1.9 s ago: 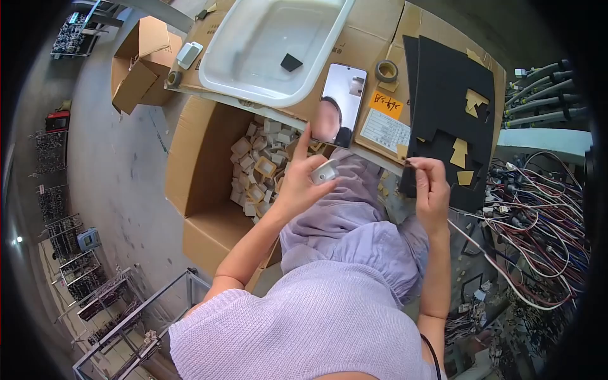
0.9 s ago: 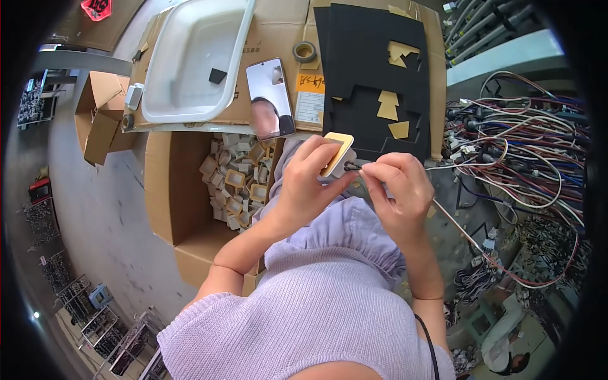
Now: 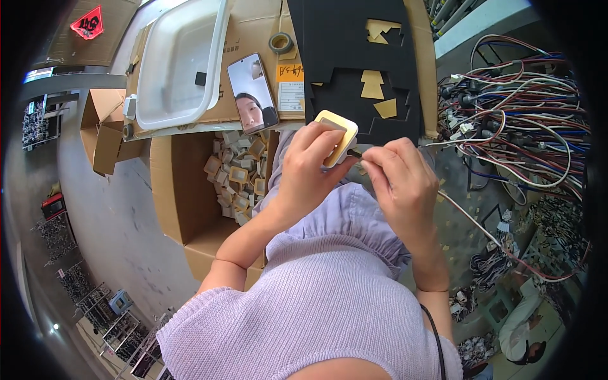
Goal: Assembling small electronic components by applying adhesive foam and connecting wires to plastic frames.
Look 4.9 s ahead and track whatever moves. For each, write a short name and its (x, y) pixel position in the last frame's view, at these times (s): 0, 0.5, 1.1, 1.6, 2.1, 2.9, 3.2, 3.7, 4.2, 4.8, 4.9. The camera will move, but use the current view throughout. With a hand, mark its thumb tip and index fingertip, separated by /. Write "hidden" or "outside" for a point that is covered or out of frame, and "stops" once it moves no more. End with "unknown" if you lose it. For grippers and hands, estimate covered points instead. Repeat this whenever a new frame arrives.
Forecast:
white plastic frame with yellow rim: (337, 138) (361, 164) (384, 201) (440, 197) (437, 202) hidden hidden hidden hidden (441, 207) (441, 206)
multicolored wire harness: (489, 236) (486, 244) (497, 254) (507, 243) (511, 255) (507, 244) (507, 244) (513, 235) (509, 235) stops
left hand: (347, 159)/(342, 138) (350, 190)/(371, 164) (376, 192)/(384, 184) (396, 170)/(401, 166) (386, 161)/(393, 153) (395, 189)/(403, 171) (389, 183)/(400, 172) (375, 141)/(425, 175) (367, 138)/(430, 181) (373, 161)/(428, 182) (376, 172)/(427, 180)
right hand: (370, 165)/(374, 158) (387, 170)/(388, 158) (366, 204)/(379, 154) (421, 180)/(429, 177) (437, 184)/(455, 165) (420, 187)/(425, 185) (419, 186)/(423, 182) (418, 201)/(421, 199) unknown

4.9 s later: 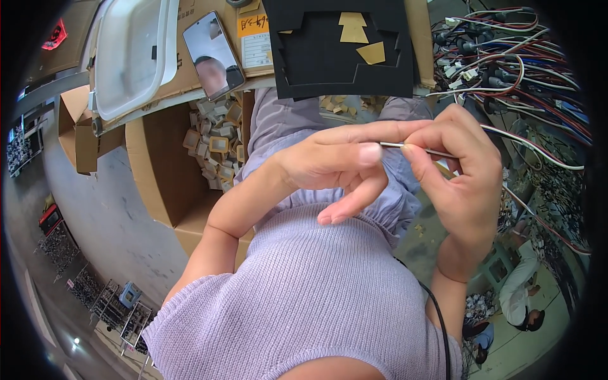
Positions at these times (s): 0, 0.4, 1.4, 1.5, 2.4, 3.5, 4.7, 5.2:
white plastic frame with yellow rim: (447, 169) (449, 163) (454, 150) hidden hidden (390, 122) (426, 134) (431, 130)
multicolored wire harness: (527, 209) (542, 224) (510, 209) (512, 193) (511, 172) (504, 159) (522, 211) (518, 176)
small black adhesive foam piece: hidden hidden hidden hidden (378, 61) (401, 64) (419, 153) (420, 151)
left hand: (364, 129)/(429, 137) (364, 117)/(415, 134) (376, 130)/(376, 122) (379, 128)/(378, 122) (367, 121)/(368, 113) (361, 113)/(362, 106) (402, 143)/(395, 143) (409, 147)/(403, 147)
right hand: (416, 150)/(423, 147) (444, 151)/(449, 139) (392, 126)/(399, 119) (386, 100)/(390, 93) (376, 88)/(375, 76) (406, 58)/(410, 56) (425, 156)/(436, 137) (424, 152)/(438, 133)

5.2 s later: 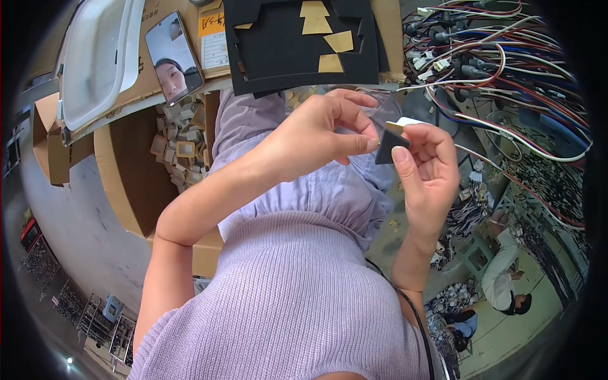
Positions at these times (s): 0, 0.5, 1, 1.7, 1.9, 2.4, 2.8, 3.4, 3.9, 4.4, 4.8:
white plastic frame with yellow rim: (403, 126) (421, 126) (404, 142) hidden hidden hidden (362, 182) (278, 179) (302, 254) (321, 252) (324, 262)
multicolored wire harness: (499, 171) (503, 183) (510, 193) (517, 201) (509, 196) (439, 94) (478, 194) (386, 148) (465, 203) (476, 211) (509, 235)
small black adhesive foam piece: (390, 148) (385, 139) (384, 141) (401, 132) (398, 127) (360, 139) (328, 150) (282, 168) (295, 245) (327, 238) (335, 249)
left hand: (379, 145)/(372, 145) (372, 139)/(364, 137) (369, 140)/(368, 126) (387, 142)/(394, 109) (372, 136)/(393, 113) (299, 67)/(344, 94) (318, 177)/(357, 172) (299, 197)/(305, 184) (305, 262)/(329, 253) (322, 269)/(340, 261) (322, 270)/(345, 258)
right hand: (396, 150)/(411, 129) (367, 158)/(419, 109) (392, 139)/(409, 131) (389, 149)/(412, 118) (386, 143)/(408, 114) (298, 175)/(313, 171) (270, 213)/(267, 194) (403, 126)/(425, 136) (342, 245)/(332, 232) (356, 235)/(353, 224) (362, 244)/(365, 234)

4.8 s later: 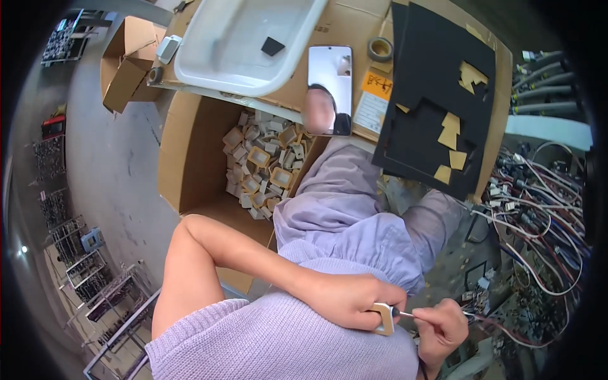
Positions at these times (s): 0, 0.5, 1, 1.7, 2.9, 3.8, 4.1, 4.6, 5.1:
white plastic frame with yellow rim: (382, 318) (386, 310) (389, 321) (419, 217) (423, 195) (430, 199) (431, 199) (429, 203) (395, 201)
multicolored wire harness: (503, 330) (505, 315) (509, 328) (529, 303) (516, 187) (507, 186) (510, 190) (515, 202) (505, 316)
small black adhesive foam piece: (394, 312) hidden hidden (431, 210) (435, 162) hidden hidden hidden hidden
left hand: (379, 324)/(397, 319) (385, 312)/(408, 294) (386, 324)/(396, 310) (414, 228)/(445, 196) (437, 187)/(448, 169) (446, 190)/(457, 173) (444, 192)/(456, 176) (435, 202)/(454, 178) (387, 220)/(420, 188)
right hand: (412, 314)/(420, 308) (403, 310)/(401, 302) (402, 316)/(412, 311) (463, 210)/(465, 204) (396, 240)/(399, 225) (405, 243)/(413, 224) (406, 243)/(415, 225) (396, 239)/(414, 213) (493, 331)/(477, 309)

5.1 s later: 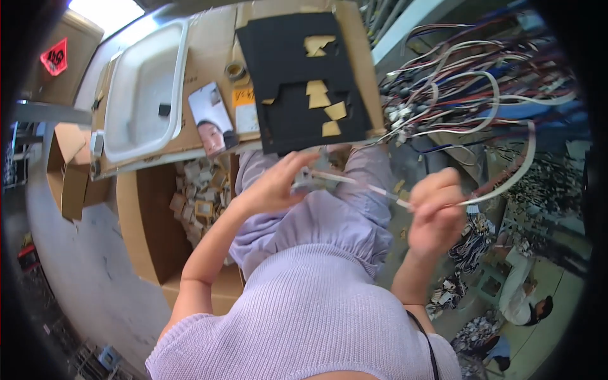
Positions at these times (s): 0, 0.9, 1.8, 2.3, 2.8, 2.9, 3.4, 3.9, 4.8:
white plastic frame with yellow rim: (303, 178) (335, 197) (234, 47) hidden hidden hidden hidden hidden hidden
multicolored wire harness: (470, 201) (277, 252) (232, 88) (225, 66) (257, 94) (263, 95) (237, 87) (304, 70) (314, 26)
left hand: (307, 197)/(317, 155) (61, 341)/(70, 324) (254, 181)/(255, 176) (242, 169)/(251, 174) (256, 183)/(261, 183) (258, 183)/(263, 183) (279, 178)/(279, 177) (300, 153)/(309, 142) (312, 102)/(321, 94)
right hand: (453, 216)/(424, 213) (436, 51)/(434, 36) (404, 124)/(412, 106) (402, 138)/(411, 122) (407, 139)/(417, 127) (405, 137)/(414, 124) (364, 129)/(370, 125) (366, 130)/(364, 125) (368, 84)/(366, 83)

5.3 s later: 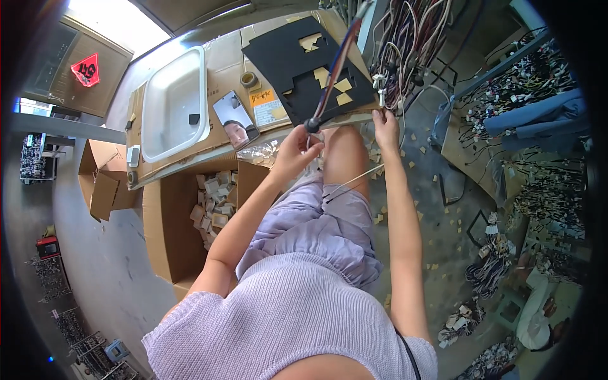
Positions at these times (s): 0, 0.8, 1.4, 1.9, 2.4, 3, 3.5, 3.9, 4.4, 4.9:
multicolored wire harness: (337, 66) (272, 65) (354, 69) (363, 77) (363, 77) (363, 77) (362, 68) (348, 66) (348, 64) (337, 71)
wire harness with white lead: (361, 177) (382, 169) (396, 185) (405, 180) (366, 176) (347, 117) (325, 108) (316, 117) (315, 118) (332, 130)
left hand: (323, 149)/(318, 134) (269, 147)/(271, 145) (315, 172)/(305, 144) (349, 209)/(356, 212) (329, 201)/(330, 201) (300, 132)/(305, 134) (295, 120)/(301, 122) (289, 114)/(295, 116) (282, 116)/(287, 119) (259, 127)/(259, 119)
right hand: (372, 113)/(375, 110) (392, 145)/(399, 139) (394, 175)/(388, 186) (424, 179)/(410, 182) (361, 185)/(375, 166) (372, 119)/(382, 111) (337, 128)/(340, 113) (324, 130)/(329, 117) (325, 134)/(326, 125) (301, 152)/(305, 157)

